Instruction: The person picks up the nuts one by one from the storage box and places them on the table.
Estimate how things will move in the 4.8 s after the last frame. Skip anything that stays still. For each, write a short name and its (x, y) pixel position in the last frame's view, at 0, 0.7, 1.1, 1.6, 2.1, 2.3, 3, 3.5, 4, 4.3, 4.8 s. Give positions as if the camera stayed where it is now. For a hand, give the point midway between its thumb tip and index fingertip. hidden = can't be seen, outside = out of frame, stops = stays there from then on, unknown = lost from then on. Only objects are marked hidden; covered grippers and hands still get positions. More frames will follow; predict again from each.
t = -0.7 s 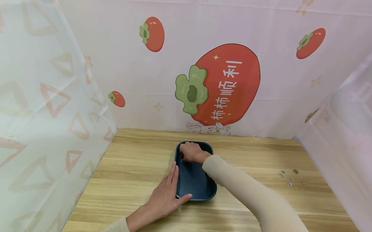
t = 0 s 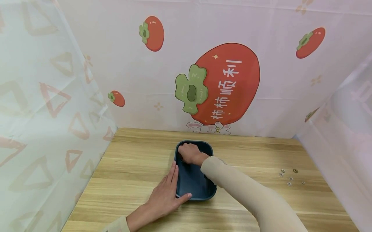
small silver nut: hidden hidden (184, 161) (186, 160) (190, 158) (191, 156) (198, 154) (203, 153) (214, 153) (220, 154) (233, 156)
right hand: (179, 159) (180, 161) (181, 161) (184, 161) (187, 158) (188, 157) (195, 155) (200, 154) (211, 154) (217, 155) (230, 158)

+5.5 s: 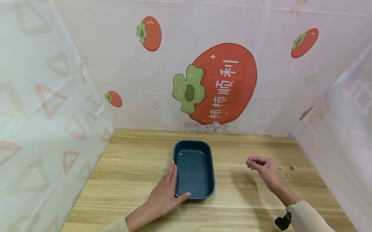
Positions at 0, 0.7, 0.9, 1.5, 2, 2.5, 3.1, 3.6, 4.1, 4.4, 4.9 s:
small silver nut: (247, 160) (261, 166) (265, 167) (270, 172) (271, 173) (270, 174) (268, 175) stops
right hand: (245, 161) (260, 167) (263, 169) (269, 174) (271, 174) (269, 175) (269, 176) (268, 178) (268, 178) (268, 177) (257, 167)

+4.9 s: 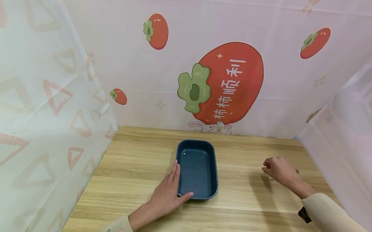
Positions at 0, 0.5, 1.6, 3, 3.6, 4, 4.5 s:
right hand: (261, 169) (248, 162) (213, 146) (186, 150) stops

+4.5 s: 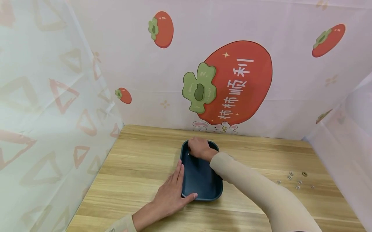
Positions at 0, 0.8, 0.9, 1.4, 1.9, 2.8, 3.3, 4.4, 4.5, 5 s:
small silver nut: (188, 153) (188, 153) (188, 153) (189, 153) (192, 153) (197, 152) (202, 153) (224, 154) (226, 152) (240, 150)
right hand: (188, 152) (187, 153) (187, 153) (187, 153) (190, 154) (194, 154) (199, 155) (222, 153) (224, 152) (237, 151)

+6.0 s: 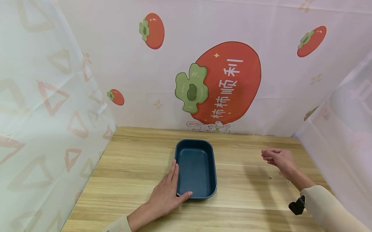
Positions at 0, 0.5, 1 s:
small silver nut: (262, 151) (270, 159) (274, 168)
right hand: (260, 152) (269, 161) (273, 168)

